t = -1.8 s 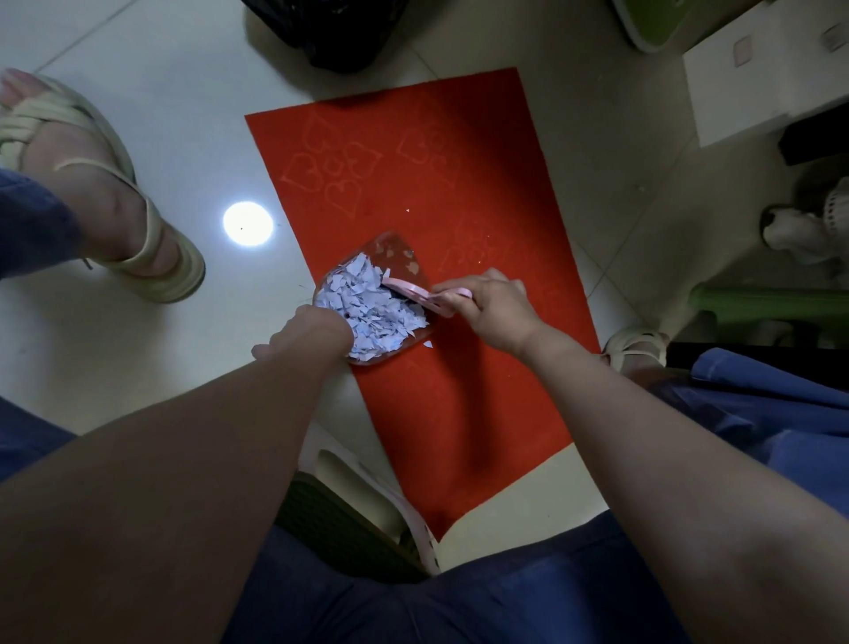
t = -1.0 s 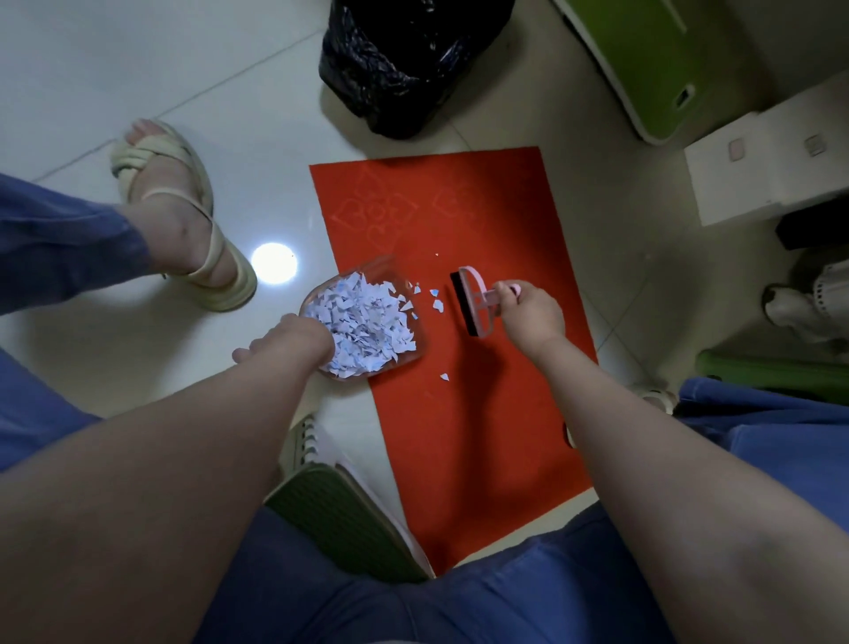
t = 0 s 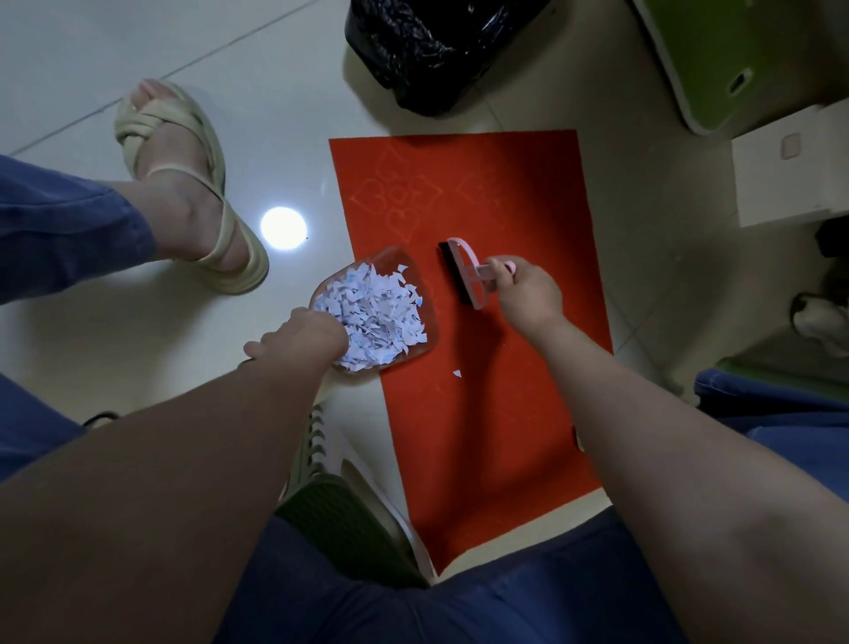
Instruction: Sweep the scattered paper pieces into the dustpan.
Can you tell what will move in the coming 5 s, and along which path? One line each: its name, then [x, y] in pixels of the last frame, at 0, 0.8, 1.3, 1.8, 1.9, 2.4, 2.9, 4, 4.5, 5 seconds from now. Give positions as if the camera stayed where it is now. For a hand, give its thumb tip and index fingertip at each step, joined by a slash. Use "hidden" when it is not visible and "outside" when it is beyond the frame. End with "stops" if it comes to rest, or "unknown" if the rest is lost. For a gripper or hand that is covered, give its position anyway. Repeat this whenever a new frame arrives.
translucent brown dustpan: [374, 311] [386, 306] [389, 309] [398, 344] [400, 345] [408, 342] [427, 329] [414, 319] [361, 275] [335, 268]
pink hand brush: [467, 274] [455, 279] [455, 287] [500, 376] [486, 358] [528, 346] [524, 323] [527, 311] [456, 238] [397, 212]
pile of white paper pieces: [370, 316] [382, 309] [386, 312] [398, 347] [400, 348] [407, 344] [422, 331] [409, 322] [358, 278] [333, 272]
left hand: [331, 354]/[297, 335] [331, 336]/[309, 324] [336, 339]/[316, 323] [344, 344]/[335, 336] [346, 344]/[337, 336] [354, 347]/[344, 333] [369, 336]/[355, 326] [357, 335]/[340, 323] [320, 321]/[293, 310] [289, 321]/[268, 313]
right hand: [495, 259]/[482, 265] [488, 253]/[477, 266] [490, 265]/[478, 276] [518, 363]/[504, 375] [522, 361]/[509, 362] [560, 349]/[543, 344] [549, 314]/[538, 321] [561, 299]/[550, 304] [490, 228]/[476, 231] [421, 184]/[414, 196]

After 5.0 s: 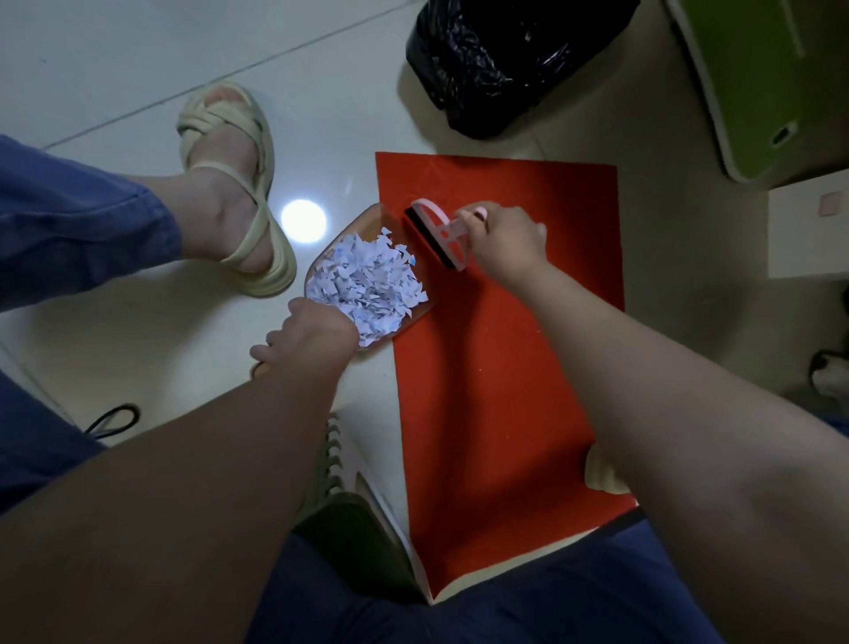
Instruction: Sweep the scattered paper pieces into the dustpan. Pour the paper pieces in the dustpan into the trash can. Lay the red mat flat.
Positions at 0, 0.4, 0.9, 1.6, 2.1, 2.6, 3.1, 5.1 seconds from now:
translucent brown dustpan: [369, 280] [373, 275] [438, 215] outside outside outside outside [345, 105]
pink hand brush: [439, 234] [453, 233] [572, 195] [636, 22] [597, 12] [565, 10] outside [364, 108]
pile of white paper pieces: [366, 284] [370, 280] [431, 222] outside [534, 17] [519, 49] stops
left hand: [318, 328]/[298, 318] [326, 322]/[303, 313] [370, 281]/[372, 280] outside outside outside [401, 33]/[391, 66] unknown
right hand: [467, 210]/[457, 220] [483, 216]/[472, 220] [636, 190]/[613, 194] outside outside outside [514, 3]/outside [457, 362]/[489, 363]

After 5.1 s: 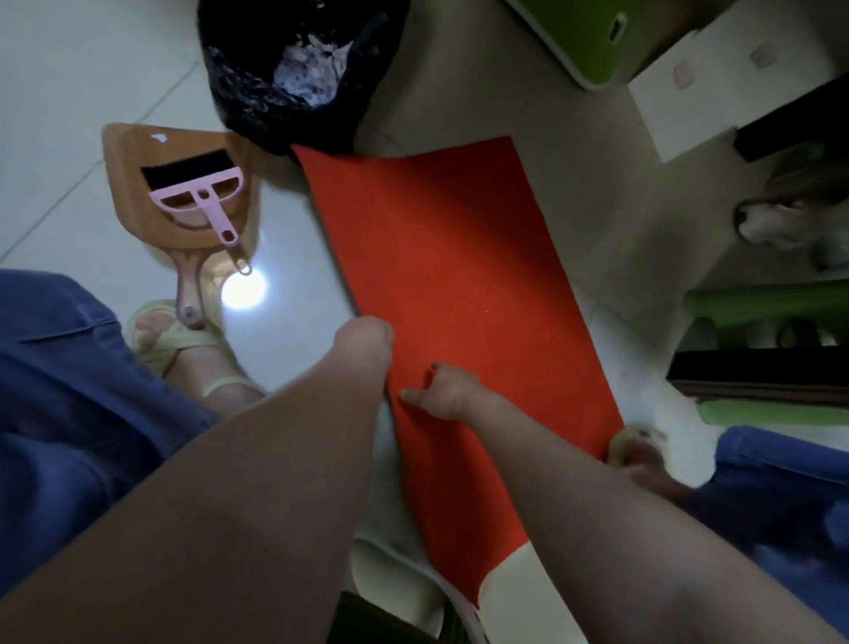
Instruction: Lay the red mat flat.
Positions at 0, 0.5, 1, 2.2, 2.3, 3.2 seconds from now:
red mat: hidden [478, 299] [463, 269] [489, 250] [489, 249] [501, 256]
right hand: [400, 391]/[436, 372] [435, 390]/[429, 386] [473, 365]/[463, 357] [470, 364]/[513, 340] [460, 352]/[514, 340] [564, 396]/[595, 406]

